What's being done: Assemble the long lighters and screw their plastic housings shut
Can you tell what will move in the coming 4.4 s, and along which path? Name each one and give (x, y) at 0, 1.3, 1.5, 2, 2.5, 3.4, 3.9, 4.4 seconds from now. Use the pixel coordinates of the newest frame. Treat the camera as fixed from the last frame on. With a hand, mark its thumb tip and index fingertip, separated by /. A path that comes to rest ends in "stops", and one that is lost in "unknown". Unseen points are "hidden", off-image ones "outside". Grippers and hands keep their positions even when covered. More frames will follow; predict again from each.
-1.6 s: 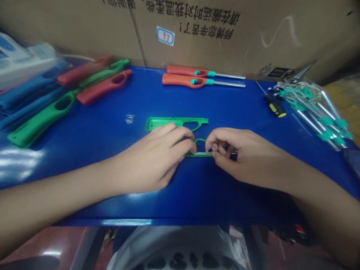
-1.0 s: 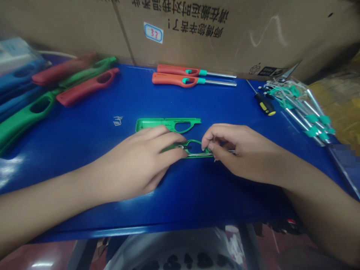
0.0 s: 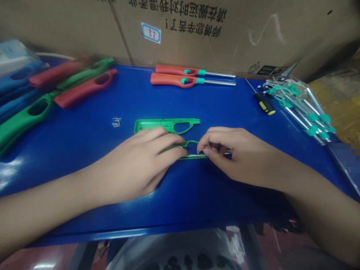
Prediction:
right hand: (209, 152)/(200, 155) (203, 152)/(201, 158) (203, 152)/(201, 158) (201, 152)/(200, 158) (202, 152)/(200, 157) (214, 133)/(215, 135) (280, 95)/(274, 88) (274, 96)/(269, 92)

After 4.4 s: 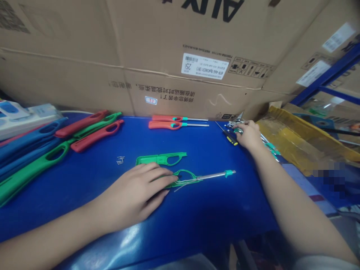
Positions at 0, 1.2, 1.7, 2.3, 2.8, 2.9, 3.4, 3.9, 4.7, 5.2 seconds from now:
green lighter body with metal tube: (177, 181) (175, 181) (173, 181) (171, 181) (172, 181) (172, 182) (170, 186) (170, 186) (167, 186) (170, 188)
teal plastic trigger: hidden (191, 160) (192, 157) (192, 162) (184, 176) (184, 177) (181, 180) stops
left hand: (166, 190)/(179, 181) (166, 187)/(178, 177) (168, 188)/(178, 177) (167, 188)/(175, 174) (169, 187)/(177, 177) (169, 188)/(178, 177) (168, 190)/(178, 180) (168, 189)/(179, 180) (166, 190)/(176, 181) (166, 190)/(181, 179)
right hand: (236, 132)/(233, 129) (203, 155)/(197, 151) (194, 158)/(197, 159) (197, 165)/(199, 166) (194, 176)/(197, 181) (193, 176)/(196, 182) (192, 181)/(195, 187) (197, 183)/(194, 190) (193, 180)/(194, 190) (196, 182)/(191, 189)

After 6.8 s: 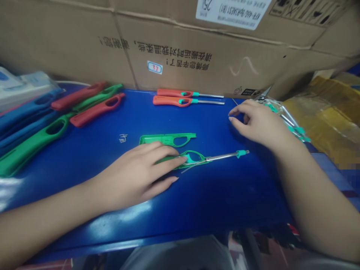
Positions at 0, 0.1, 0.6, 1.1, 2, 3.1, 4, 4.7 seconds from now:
left hand: (174, 177)/(186, 162) (173, 175)/(186, 163) (164, 169)/(184, 156) (169, 169)/(184, 156) (165, 168)/(185, 157) (174, 142)/(176, 148) (179, 152)/(182, 142) (178, 159)/(180, 153)
right hand: (231, 120)/(229, 117) (238, 118)/(235, 114) (259, 117)/(258, 115) (275, 116)/(271, 110) (262, 113)/(265, 113) (191, 174)/(188, 171) (196, 170)/(195, 172) (194, 161)/(193, 161)

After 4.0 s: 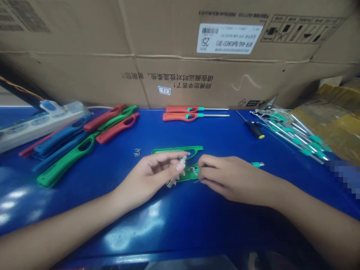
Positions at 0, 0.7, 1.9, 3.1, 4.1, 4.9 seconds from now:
left hand: (188, 165)/(190, 155) (187, 172)/(188, 166) (187, 178)/(190, 170) (187, 179)/(193, 173) (185, 176)/(190, 172) (187, 175)/(189, 170)
right hand: (205, 182)/(204, 184) (203, 174)/(202, 174) (195, 171)/(194, 176) (194, 172)/(194, 179) (194, 167)/(196, 171) (192, 169)/(198, 171)

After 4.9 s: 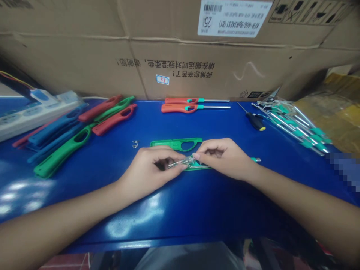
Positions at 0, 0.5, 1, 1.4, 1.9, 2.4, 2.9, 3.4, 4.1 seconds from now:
green lighter body with metal tube: (190, 166) (189, 166) (181, 165) (179, 165) (178, 166) (180, 164) (180, 165) (180, 165) (185, 162)
clear plastic gas tank: (179, 163) (179, 161) (173, 164) (171, 166) (170, 166) (172, 166) (172, 166) (173, 166) hidden
left hand: (186, 166)/(188, 161) (186, 164)/(190, 159) (176, 169)/(179, 165) (174, 173)/(177, 168) (174, 170)/(176, 169) (173, 171)/(175, 169) (174, 170)/(176, 168) (173, 171)/(176, 169) (178, 174)/(192, 165)
right hand: (191, 160)/(197, 162) (194, 159)/(195, 161) (197, 149)/(195, 156) (198, 163)/(190, 161) (197, 177)/(184, 167) (209, 168)/(207, 168) (207, 168)/(209, 172) (203, 164)/(203, 169) (206, 164)/(204, 170)

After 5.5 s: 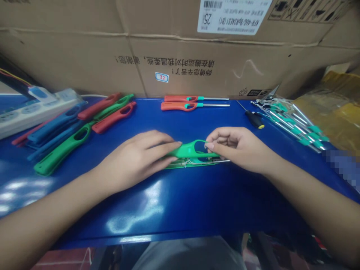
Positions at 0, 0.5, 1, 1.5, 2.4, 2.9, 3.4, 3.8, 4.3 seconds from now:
green housing cover half: (187, 151) (186, 160) (186, 161) (186, 156) (188, 151) (184, 165) (183, 152) (182, 155) (178, 157)
green lighter body with metal tube: (184, 164) (185, 166) (186, 166) (186, 159) (187, 155) (185, 167) (184, 155) (183, 157) (180, 159)
left hand: (173, 161)/(180, 146) (175, 171)/(182, 157) (178, 171)/(182, 158) (176, 164)/(180, 154) (176, 143)/(180, 151) (182, 175)/(187, 164) (175, 162)/(181, 154) (176, 162)/(182, 155) (174, 164)/(178, 158)
right hand: (203, 149)/(207, 148) (199, 168)/(192, 155) (200, 167)/(193, 152) (202, 162)/(204, 157) (207, 154)/(197, 140) (198, 168)/(192, 162) (211, 157)/(210, 155) (206, 159)/(206, 153) (209, 157)/(211, 156)

